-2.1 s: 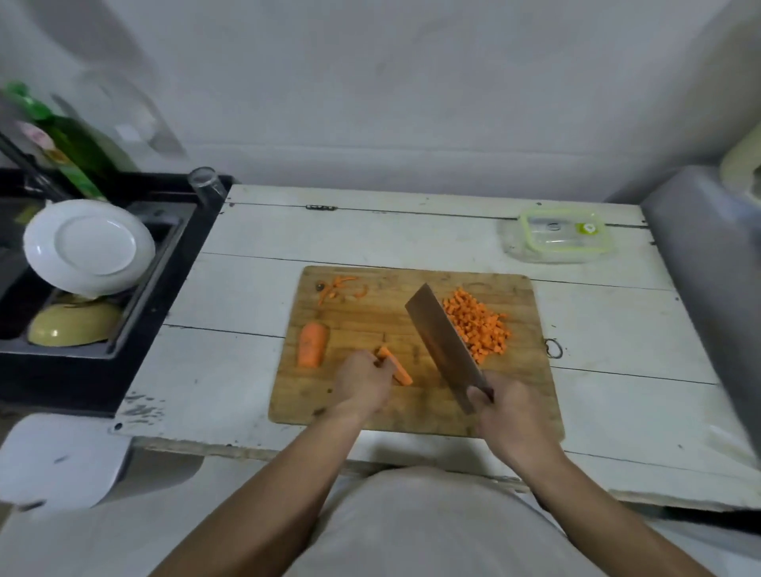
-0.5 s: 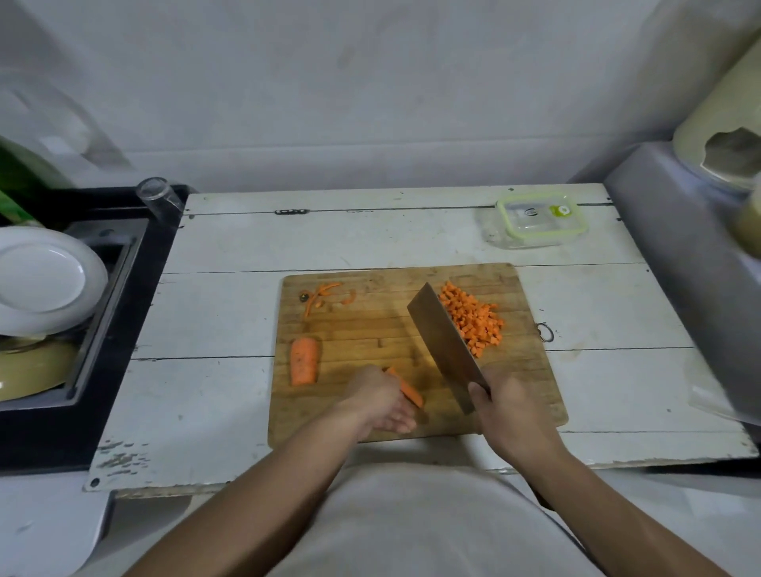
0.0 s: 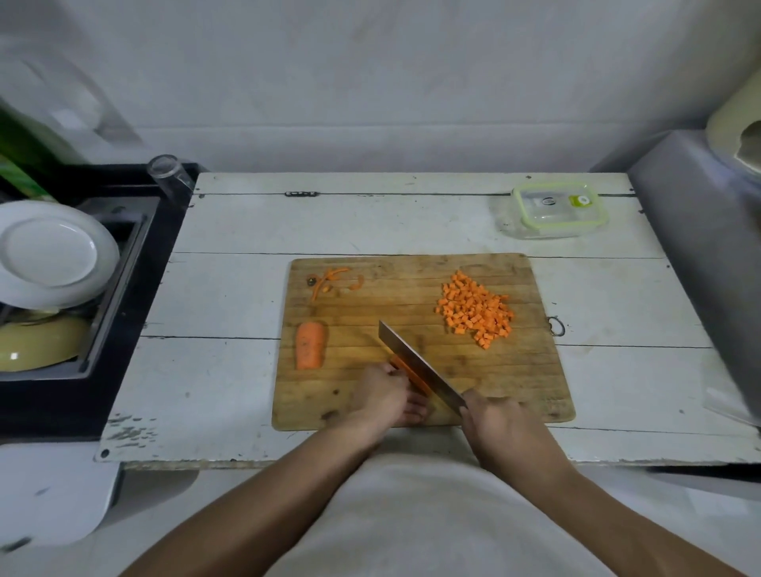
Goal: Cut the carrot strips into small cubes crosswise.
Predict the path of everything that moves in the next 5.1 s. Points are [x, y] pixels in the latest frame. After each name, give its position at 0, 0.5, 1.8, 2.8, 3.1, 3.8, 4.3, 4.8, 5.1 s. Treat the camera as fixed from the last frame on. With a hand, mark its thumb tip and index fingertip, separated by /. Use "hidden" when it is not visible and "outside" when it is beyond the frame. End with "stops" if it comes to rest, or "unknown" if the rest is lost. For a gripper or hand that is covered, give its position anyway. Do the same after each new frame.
steel cleaver with wooden handle: [422, 368] [422, 375] [399, 352] [501, 334] [509, 340] [468, 353] [445, 361] [454, 370] [454, 371]
carrot strip: [410, 376] [410, 379] hidden [409, 374] [417, 382] [428, 366] [427, 363] [432, 366] [433, 368]
carrot strip: hidden hidden hidden [400, 324] [345, 357] stops
left hand: [404, 371]/[415, 381] [401, 374]/[416, 378] [399, 378]/[420, 379] [380, 328]/[388, 324] [424, 390]/[431, 378] [419, 370]/[431, 385] [426, 368]/[435, 382] stops
right hand: [469, 408]/[462, 405] [492, 461]/[484, 443] [455, 392]/[438, 372] [516, 370]/[509, 365] [524, 378]/[517, 372] [496, 387]/[491, 388] [484, 414]/[478, 394] [499, 416]/[488, 399] [497, 417]/[490, 406]

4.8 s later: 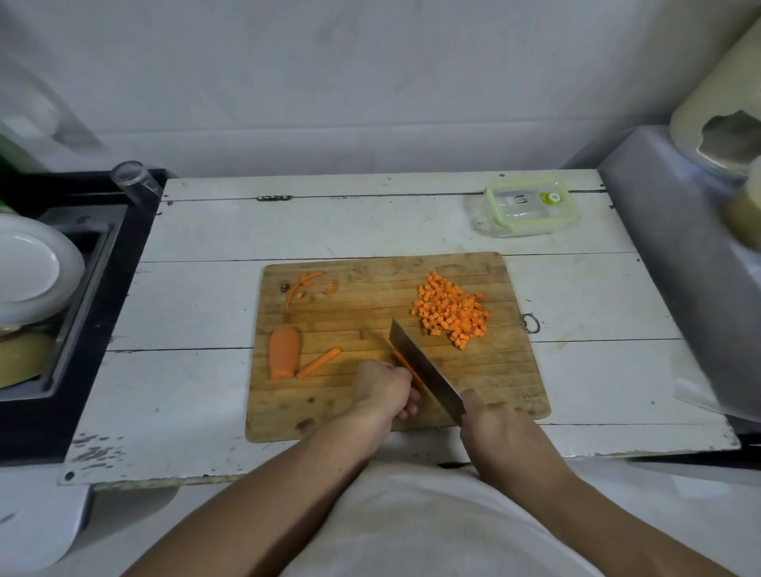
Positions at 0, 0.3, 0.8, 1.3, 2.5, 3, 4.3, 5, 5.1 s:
steel cleaver with wooden handle: [428, 372] [428, 373] [400, 343] [463, 350] [519, 361] [442, 361] [405, 343] [423, 372] [423, 374]
carrot strip: [409, 369] [410, 370] [409, 370] [408, 370] [416, 374] [390, 367] stops
left hand: [403, 376]/[412, 384] [402, 374]/[412, 382] [412, 361]/[419, 379] [392, 352]/[391, 347] [418, 377]/[427, 363] [385, 377]/[384, 380] [386, 388]/[400, 371] [390, 368]/[389, 364] [389, 371]/[391, 372]
right hand: [474, 417]/[462, 401] [472, 419]/[464, 408] [449, 388]/[436, 375] [493, 380]/[489, 388] [539, 400]/[530, 398] [471, 391]/[468, 398] [451, 391]/[441, 382] [469, 424]/[462, 414] [468, 421]/[461, 413]

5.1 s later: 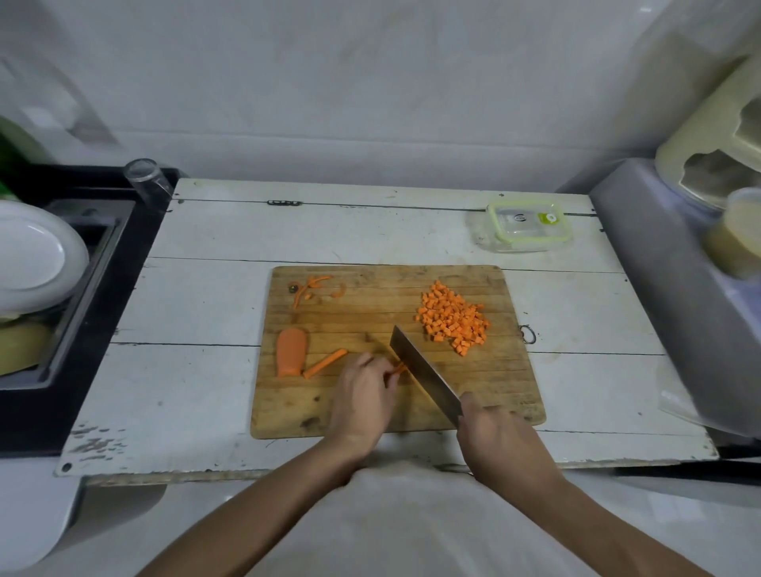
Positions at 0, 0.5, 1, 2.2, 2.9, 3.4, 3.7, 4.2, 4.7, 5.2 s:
steel cleaver with wooden handle: [428, 376] [423, 367] [422, 360] [398, 372] [396, 373] [402, 374] [439, 333] [435, 355] [419, 365] [412, 378]
carrot strip: [398, 369] [394, 368] [391, 376] [382, 377] [378, 381] hidden hidden hidden hidden hidden
carrot strip: [326, 363] [326, 363] [326, 363] [326, 363] [326, 363] [331, 359] [372, 366] [387, 381] [403, 381] [401, 383]
left hand: [393, 373]/[396, 374] [395, 370]/[395, 375] [394, 377]/[388, 367] [381, 377]/[382, 388] [373, 378]/[375, 388] [316, 369]/[319, 365] [369, 371]/[366, 365] [378, 384]/[373, 396] [402, 383]/[409, 398] [399, 377]/[400, 399]
right hand: [471, 422]/[464, 414] [466, 414]/[459, 410] [453, 397]/[455, 398] [440, 412]/[433, 408] [438, 407]/[434, 404] [440, 406]/[436, 404] [465, 360]/[468, 361] [460, 381]/[464, 389] [448, 397]/[451, 397] [473, 459]/[462, 431]

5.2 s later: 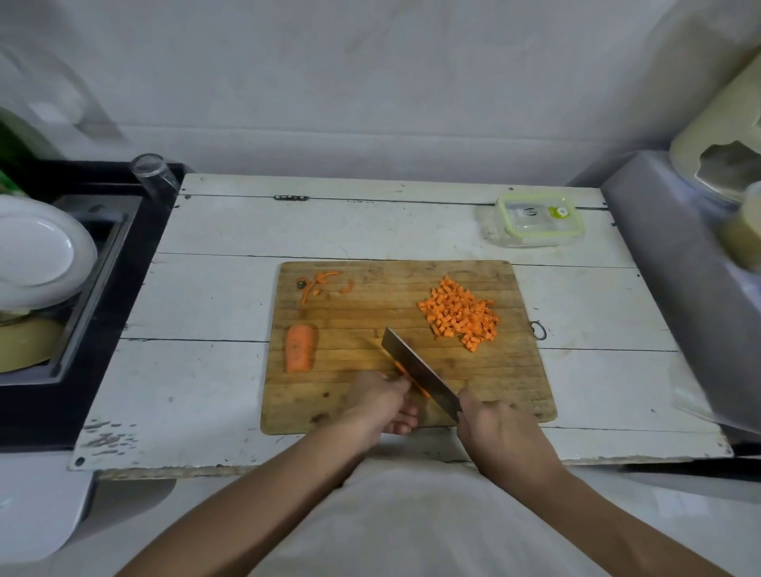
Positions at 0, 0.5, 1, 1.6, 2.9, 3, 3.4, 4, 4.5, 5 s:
steel cleaver with wooden handle: [422, 375] [423, 375] [407, 362] [487, 343] [447, 358] [447, 356] [420, 362] [412, 365] stops
carrot strip: [411, 379] [415, 380] [414, 380] [418, 381] [361, 366] [372, 367] [397, 370] [396, 369] [391, 374] [390, 373]
left hand: [410, 374]/[410, 396] [412, 373]/[415, 395] [410, 373]/[416, 393] [410, 389]/[423, 365] [364, 372]/[352, 356] [371, 374]/[372, 362] [389, 377]/[392, 382] [390, 376]/[396, 380] [377, 395]/[389, 378] [369, 402]/[385, 379]
right hand: [484, 456]/[474, 428] [508, 470]/[481, 430] [462, 408]/[446, 390] [511, 378]/[512, 386] [469, 384]/[467, 391] [469, 382]/[466, 388] [455, 395]/[450, 393] [463, 416]/[449, 401] [453, 406]/[449, 401] [445, 397]/[446, 397]

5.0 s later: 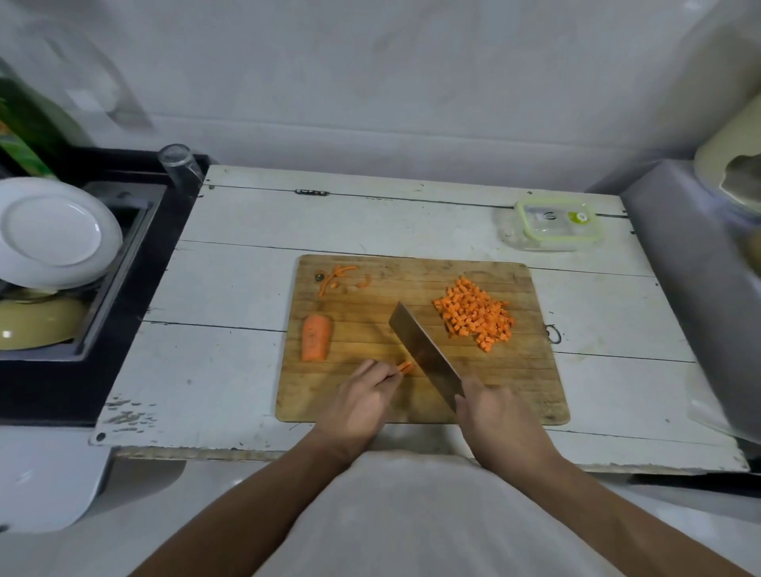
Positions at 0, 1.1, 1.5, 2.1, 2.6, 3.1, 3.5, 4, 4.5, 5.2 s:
steel cleaver with wooden handle: [427, 356] [418, 346] [397, 339] [398, 346] [421, 364] [421, 368] [410, 352] [408, 348] [398, 362] [388, 351]
carrot strip: [404, 368] [400, 370] [397, 373] [395, 377] [395, 375] [395, 374] [396, 375] [391, 374] [389, 376] hidden
left hand: [382, 395]/[399, 373] [388, 392]/[398, 376] [386, 391]/[397, 381] [383, 395]/[389, 389] [389, 386]/[394, 386] [390, 378]/[390, 381] [393, 377]/[392, 385] [390, 377]/[389, 385] [382, 375]/[387, 381] [380, 380]/[386, 383]
right hand: [460, 393]/[460, 393] [448, 382]/[453, 384] [433, 377]/[429, 375] [433, 386]/[430, 384] [449, 399]/[452, 401] [452, 406]/[454, 405] [438, 389]/[440, 390] [435, 387]/[437, 385] [437, 404]/[432, 401] [424, 390]/[423, 388]

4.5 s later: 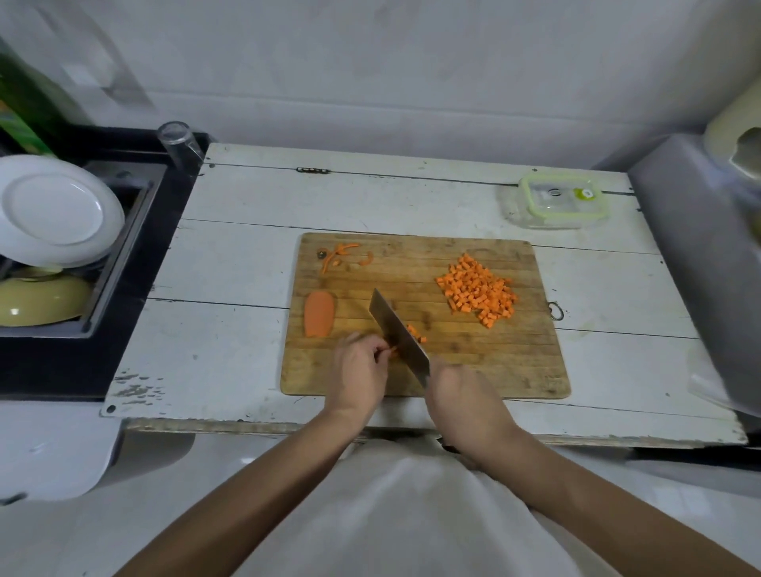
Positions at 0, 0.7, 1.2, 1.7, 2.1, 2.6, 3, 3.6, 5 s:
steel cleaver with wooden handle: [401, 337] [390, 326] [393, 352] [454, 298] [493, 318] [510, 334] [459, 319] [480, 297] [434, 334]
thick carrot chunk: [319, 313] [319, 313] [319, 313] [319, 313] [319, 313] [319, 313] [318, 313] [402, 343] [409, 344]
left hand: [385, 350]/[390, 356] [383, 356]/[388, 358] [341, 347]/[349, 344] [355, 335]/[367, 324] [445, 319]/[473, 329] [471, 308]/[496, 302] [331, 293]/[306, 286] [402, 339]/[395, 317] [415, 337]/[424, 349]
right hand: [439, 377]/[434, 375] [426, 364]/[425, 362] [428, 385]/[427, 385] [478, 331]/[479, 329] [562, 339]/[547, 332] [564, 353]/[558, 340] [506, 349]/[497, 344] [518, 327]/[512, 330] [498, 375]/[478, 365]

